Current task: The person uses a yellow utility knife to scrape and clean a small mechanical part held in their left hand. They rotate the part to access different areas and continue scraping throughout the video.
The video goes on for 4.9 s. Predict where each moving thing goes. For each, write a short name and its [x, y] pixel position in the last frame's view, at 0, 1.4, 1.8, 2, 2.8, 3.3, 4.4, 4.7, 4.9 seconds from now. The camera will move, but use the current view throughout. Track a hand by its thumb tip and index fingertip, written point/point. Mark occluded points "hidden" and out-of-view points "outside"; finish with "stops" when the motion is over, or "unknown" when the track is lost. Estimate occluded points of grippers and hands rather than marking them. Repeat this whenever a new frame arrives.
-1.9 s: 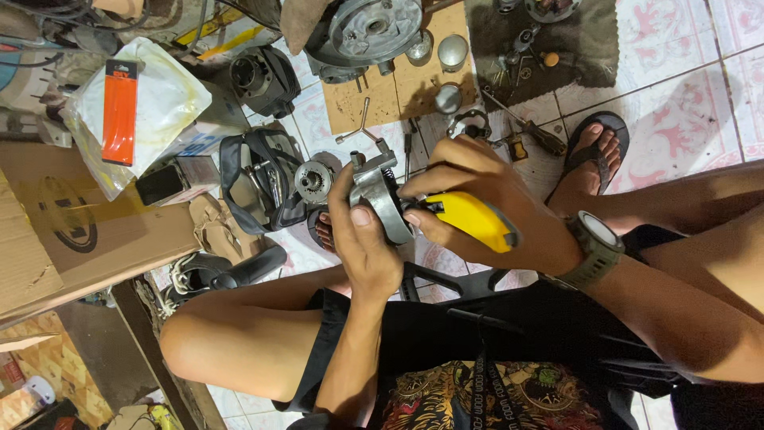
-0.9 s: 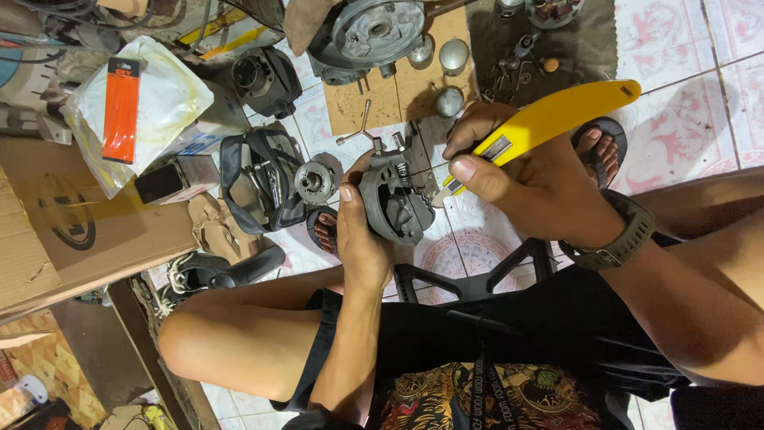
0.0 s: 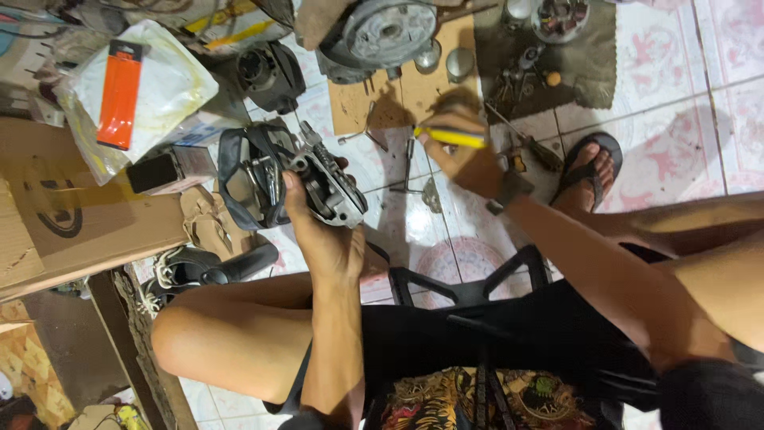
yellow utility knife: [451, 137] [411, 142] [425, 104] [425, 100] [404, 120] [406, 121] [416, 112] [413, 101] [405, 86]
small gray metal housing with spring: [326, 182] [308, 174] [313, 175] [317, 181] [311, 182] [311, 184] [311, 190] [317, 179] [330, 179]
left hand: [286, 177]/[315, 157] [273, 171]/[310, 152] [276, 170]/[316, 154] [275, 175]/[316, 160] [272, 177]/[312, 161] [272, 176]/[317, 161] [276, 181]/[309, 161] [280, 169]/[320, 150] [290, 167]/[329, 146]
right hand: [417, 134]/[422, 125] [410, 129]/[400, 118] [409, 100]/[421, 101] [412, 95]/[420, 97] [407, 132]/[403, 121] [410, 139]/[407, 125] [416, 127]/[409, 99] [422, 118]/[410, 102] [421, 96]/[403, 85]

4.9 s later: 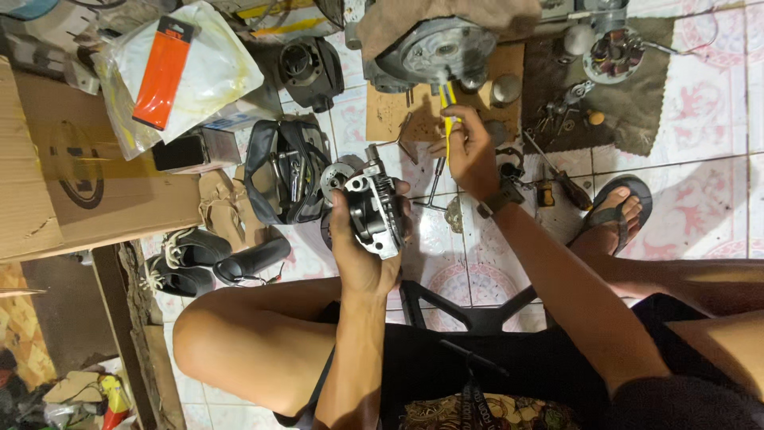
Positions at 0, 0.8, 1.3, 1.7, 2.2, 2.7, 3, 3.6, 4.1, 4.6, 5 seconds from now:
yellow utility knife: [450, 117] [602, 230] [581, 266] [588, 276] [594, 309] [594, 309] [601, 295] [599, 262] [591, 253] [600, 275] [610, 284]
small gray metal housing with spring: [374, 211] [405, 230] [421, 242] [421, 247] [432, 254] [436, 256] [440, 255] [416, 264] [414, 261] [421, 255] [429, 256]
left hand: [335, 196]/[375, 177] [365, 219]/[401, 176] [380, 232]/[415, 187] [376, 227]/[423, 196] [390, 217]/[467, 219] [401, 214]/[466, 224] [405, 213]/[478, 232] [387, 232]/[446, 186] [385, 231]/[440, 182] [391, 221]/[448, 203] [382, 221]/[458, 205]
right hand: [465, 129]/[448, 115] [564, 216]/[583, 169] [537, 258]/[530, 217] [522, 263]/[534, 230] [522, 287]/[532, 255] [518, 283]/[528, 255] [525, 272]/[526, 246] [528, 241]/[539, 214] [527, 227]/[540, 205] [538, 249]/[560, 225] [541, 267]/[554, 232]

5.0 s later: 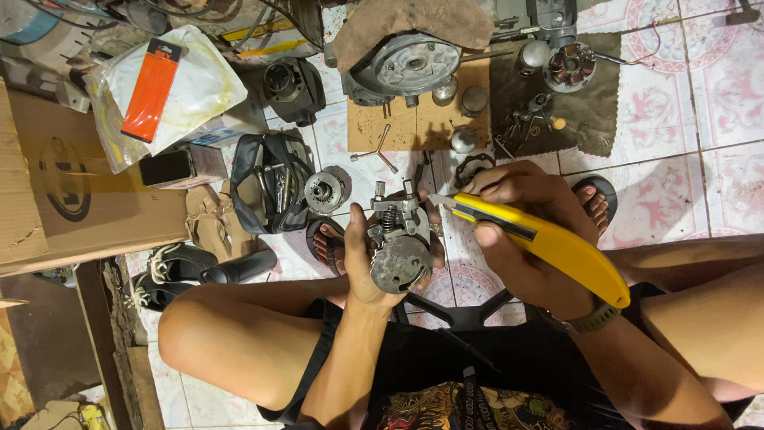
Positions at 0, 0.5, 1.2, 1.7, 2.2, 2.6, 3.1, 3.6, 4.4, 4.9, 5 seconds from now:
yellow utility knife: [543, 239] [547, 238] [553, 244] [558, 243] [558, 245] [561, 246] [564, 237] [568, 233] stops
small gray metal housing with spring: [400, 242] [413, 251] [413, 256] [412, 257] [412, 255] [411, 256] [416, 257] stops
left hand: [354, 209]/[427, 196] [385, 227]/[434, 208] [391, 226]/[428, 215] [395, 223]/[430, 225] [394, 219]/[429, 231] [397, 223]/[427, 232] [402, 225]/[432, 220] [406, 227]/[431, 224] stops
right hand: [484, 227]/[495, 197] [478, 228]/[493, 198] [471, 231]/[476, 207] [473, 233]/[473, 207] [472, 228]/[471, 210] [475, 233]/[474, 211] stops

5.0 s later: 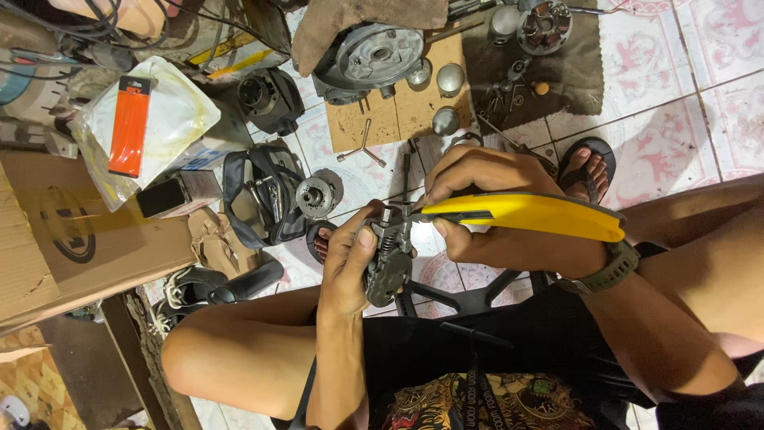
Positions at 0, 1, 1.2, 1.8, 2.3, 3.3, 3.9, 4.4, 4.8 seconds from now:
yellow utility knife: [523, 213] [527, 201] [525, 202] [515, 213] [532, 198] [503, 221] [525, 192] [533, 186] [507, 194]
small gray metal housing with spring: [389, 258] [381, 239] [383, 242] [381, 243] [383, 242] [389, 242] [394, 241] [380, 237] [366, 236]
left hand: [369, 232]/[395, 219] [393, 248]/[386, 212] [400, 250]/[384, 213] [404, 252]/[379, 215] [407, 254]/[378, 212] [416, 230]/[378, 225] [422, 230]/[384, 223] [405, 229]/[365, 223] [388, 250]/[347, 226]
right hand: [434, 225]/[429, 204] [438, 213]/[439, 183] [438, 216]/[437, 188] [431, 230]/[423, 205] [446, 214]/[443, 185] [433, 188]/[419, 163] [440, 164]/[439, 153] [445, 178]/[451, 155] [432, 190]/[433, 168]

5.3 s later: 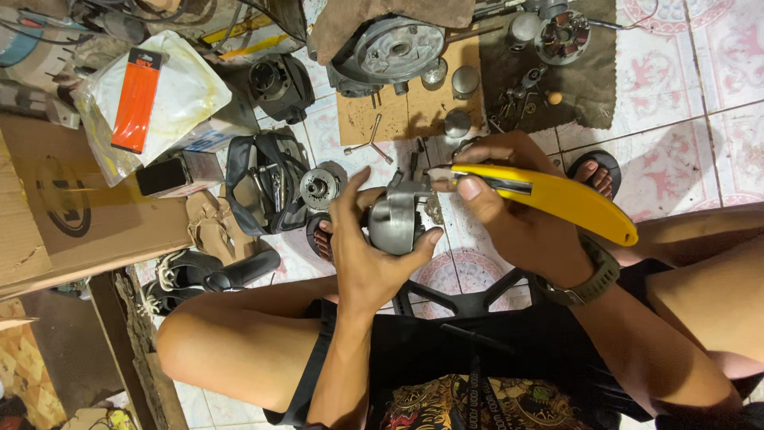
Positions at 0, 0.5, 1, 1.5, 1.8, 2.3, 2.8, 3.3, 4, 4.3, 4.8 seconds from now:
yellow utility knife: [543, 195] [531, 210] [515, 207] [513, 210] [520, 210] [516, 212] [528, 220] [522, 218] [522, 214] [519, 213] [515, 212]
left hand: [435, 236]/[365, 173] [430, 224]/[385, 194] [434, 228]/[380, 191] [432, 229]/[380, 193] [436, 229]/[383, 195] [437, 229]/[382, 194] [438, 233]/[385, 195] stops
right hand: [468, 181]/[467, 161] [456, 193]/[457, 173] [441, 191]/[450, 171] [440, 190]/[454, 174] [443, 192]/[458, 173] [434, 198]/[443, 180] [441, 205]/[454, 190] [434, 203]/[445, 191] [436, 202]/[444, 187] stops

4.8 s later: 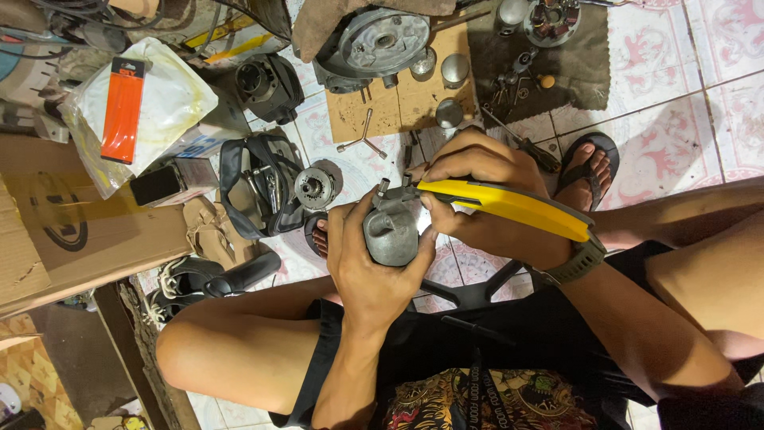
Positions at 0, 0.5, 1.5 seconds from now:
yellow utility knife: [504, 203] [505, 200] [539, 181]
left hand: [431, 225]/[376, 190] [432, 225]/[375, 191] [386, 232]/[380, 193]
right hand: [418, 196]/[428, 179] [421, 195]/[426, 178] [447, 187]/[453, 168]

